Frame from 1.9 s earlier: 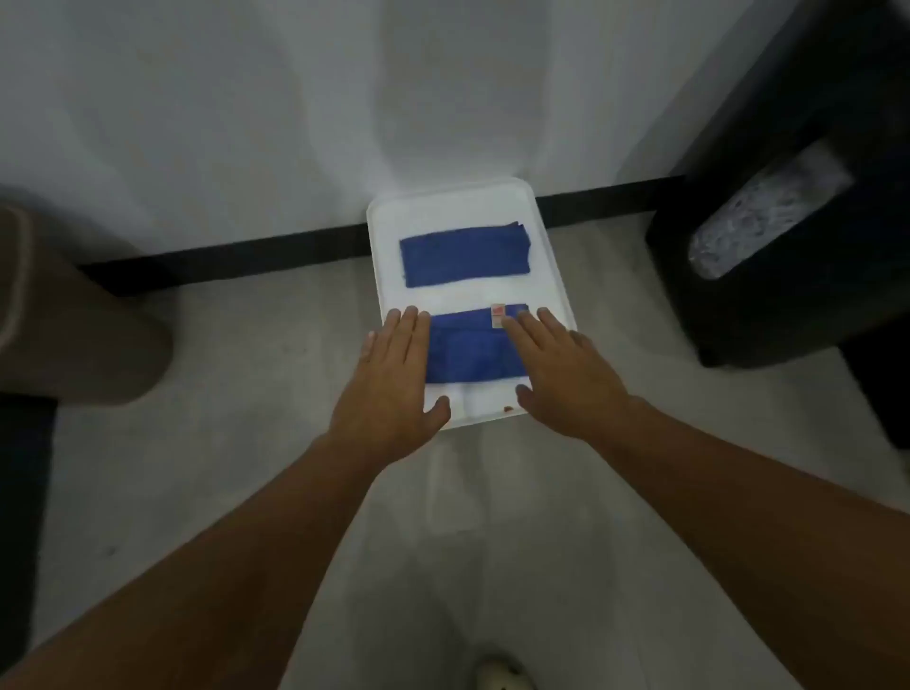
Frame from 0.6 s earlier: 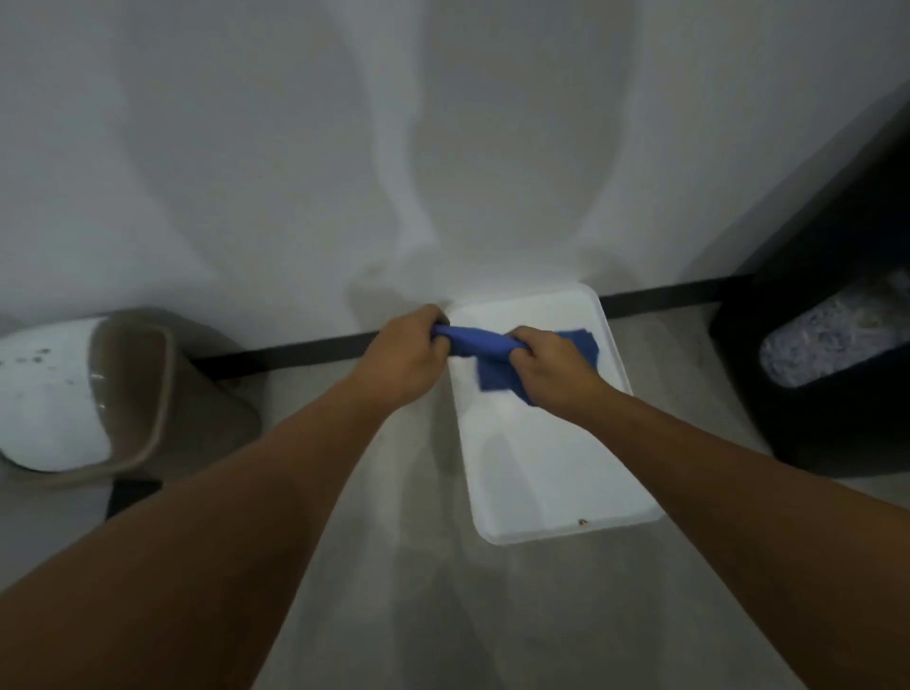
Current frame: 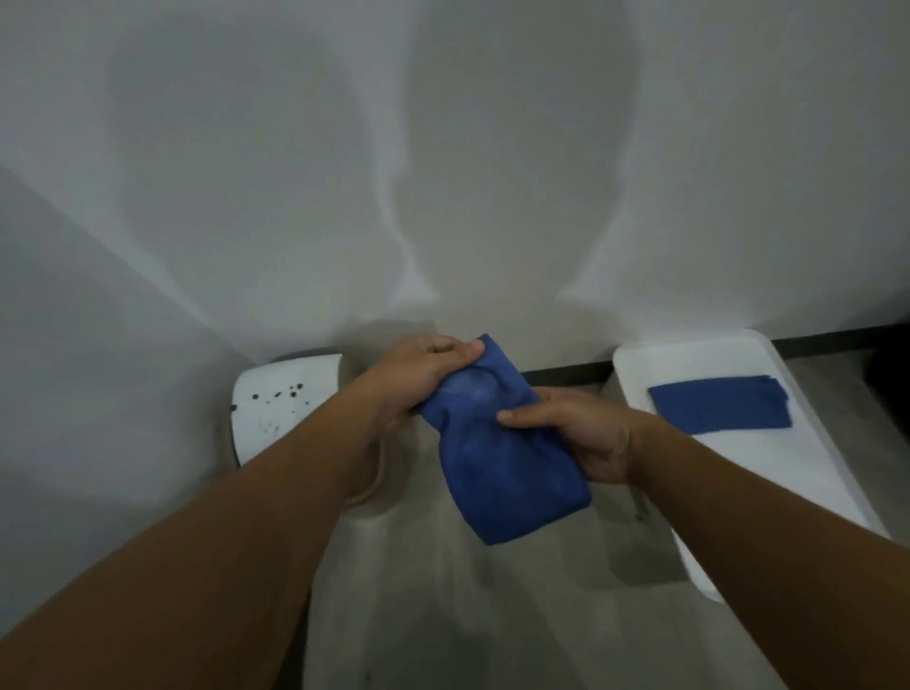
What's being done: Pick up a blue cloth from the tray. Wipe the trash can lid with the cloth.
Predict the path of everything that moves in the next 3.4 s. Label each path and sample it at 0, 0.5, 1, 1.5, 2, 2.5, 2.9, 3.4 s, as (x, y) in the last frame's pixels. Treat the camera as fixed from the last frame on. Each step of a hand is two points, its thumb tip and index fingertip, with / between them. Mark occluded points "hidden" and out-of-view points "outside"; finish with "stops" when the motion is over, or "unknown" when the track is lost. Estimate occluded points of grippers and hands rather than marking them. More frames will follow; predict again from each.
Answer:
blue cloth with tag: (498, 448) (397, 389) (297, 394) (367, 458) (435, 511) (392, 447) (412, 576) (454, 439)
brown trash can with white swing lid: (306, 427) (306, 427) (324, 440) (388, 462) (424, 442) (433, 450) (441, 440) (424, 454)
left hand: (483, 346)/(486, 368) (338, 319)/(341, 329) (266, 378)/(265, 373) (342, 397)/(342, 393) (379, 387)/(370, 383) (371, 429)/(364, 416) (387, 409)/(372, 401) (426, 429)/(407, 370)
right hand: (494, 417)/(472, 415) (397, 367)/(387, 359) (316, 412)/(291, 363) (394, 481)/(356, 451) (462, 491)/(423, 484) (369, 485)/(359, 428) (430, 569)/(396, 563) (453, 478)/(464, 422)

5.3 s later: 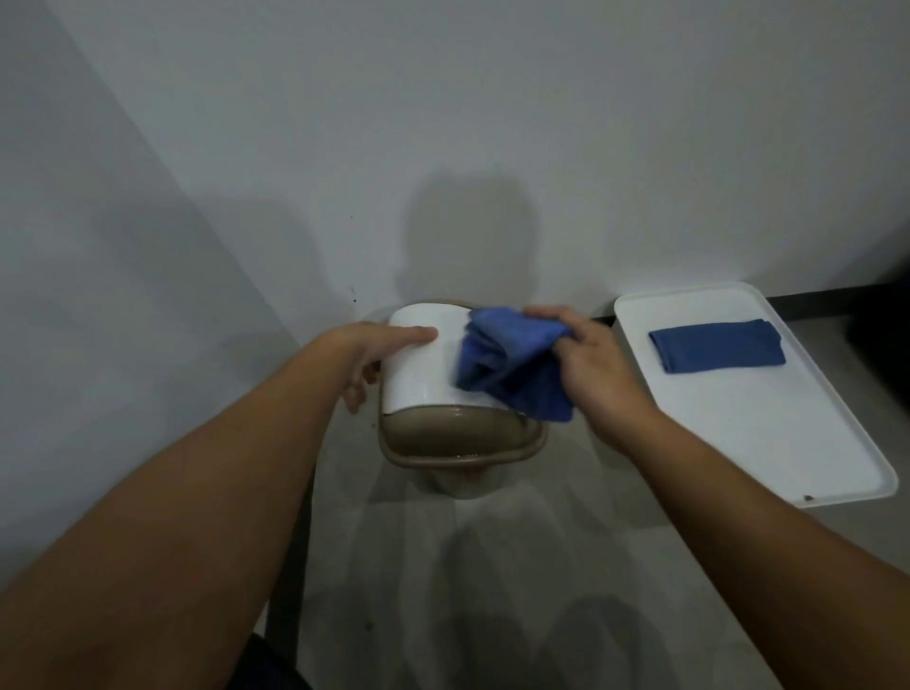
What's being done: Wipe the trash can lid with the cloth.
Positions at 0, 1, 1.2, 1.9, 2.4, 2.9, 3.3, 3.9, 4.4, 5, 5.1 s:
blue cloth with tag: (515, 363) (615, 389) (603, 362) (544, 457) (568, 406) (596, 411) (512, 419) (547, 353) (541, 379) (579, 313) (579, 327)
brown trash can with white swing lid: (455, 398) (468, 400) (472, 402) (480, 393) (494, 383) (498, 382) (491, 370) (485, 371) (476, 353) (494, 361) (494, 362)
left hand: (437, 337)/(389, 353) (456, 334)/(393, 295) (483, 396)/(445, 311) (514, 379)/(442, 315) (505, 338)/(449, 354) (505, 340)/(441, 338) (505, 339)/(445, 357) (461, 342)/(429, 336) (484, 372)/(469, 386) (490, 336)/(448, 270) (491, 340)/(445, 273)
right hand: (550, 336)/(518, 309) (650, 391)/(665, 352) (642, 347)/(625, 328) (579, 455)/(563, 431) (567, 399)/(580, 378) (604, 415)/(599, 395) (533, 420)/(529, 392) (514, 379)/(542, 330) (536, 406)/(567, 369) (575, 332)/(586, 302) (572, 348)/(585, 319)

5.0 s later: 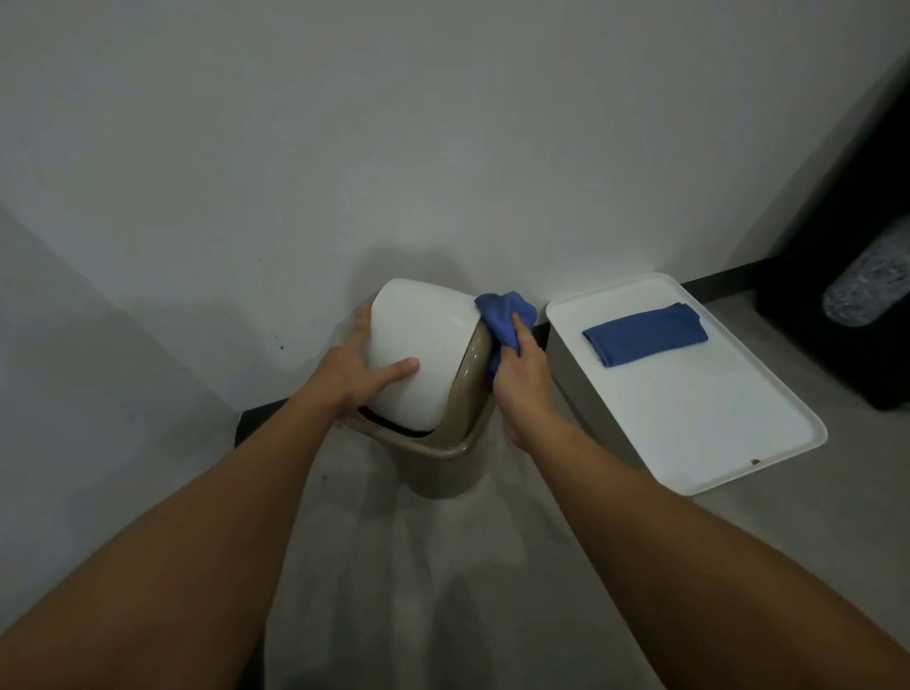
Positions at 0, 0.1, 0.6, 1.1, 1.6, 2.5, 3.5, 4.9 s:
blue cloth with tag: (505, 322) (508, 336) (476, 435) (511, 326) (498, 309) (556, 309) (411, 349) (307, 343)
brown trash can with white swing lid: (431, 384) (431, 386) (437, 379) (439, 403) (427, 407) (425, 407) (341, 415) (245, 416)
left hand: (419, 358)/(369, 300) (422, 363)/(366, 303) (425, 371)/(368, 309) (393, 354)/(377, 324) (330, 340)/(329, 311) (356, 335)/(355, 312) (259, 346)/(266, 326) (156, 352)/(161, 332)
right hand: (504, 340)/(510, 310) (504, 357)/(512, 326) (481, 439)/(472, 420) (509, 352)/(510, 327) (518, 304)/(511, 279) (590, 287)/(572, 288) (411, 353)/(414, 334) (307, 355)/(315, 331)

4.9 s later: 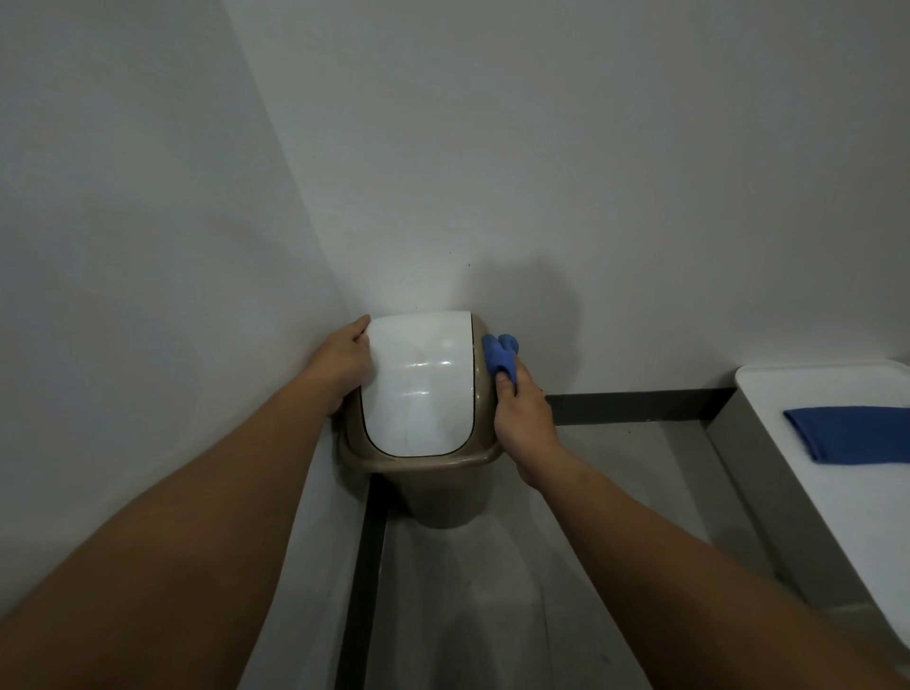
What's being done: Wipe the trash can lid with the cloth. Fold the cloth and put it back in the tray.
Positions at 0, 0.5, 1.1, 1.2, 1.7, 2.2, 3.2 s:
blue cloth with tag: (500, 356) (521, 352) (824, 423) (863, 439) outside outside outside
brown trash can with white swing lid: (424, 413) (434, 393) stops
left hand: (363, 332)/(366, 315) (390, 306)/(375, 287) (777, 391)/(789, 362) (802, 389)/(823, 396) outside outside (897, 537)/(882, 520)
right hand: (501, 369)/(508, 345) (542, 336)/(528, 326) (824, 361)/(807, 377) (892, 426)/(858, 403) outside outside outside

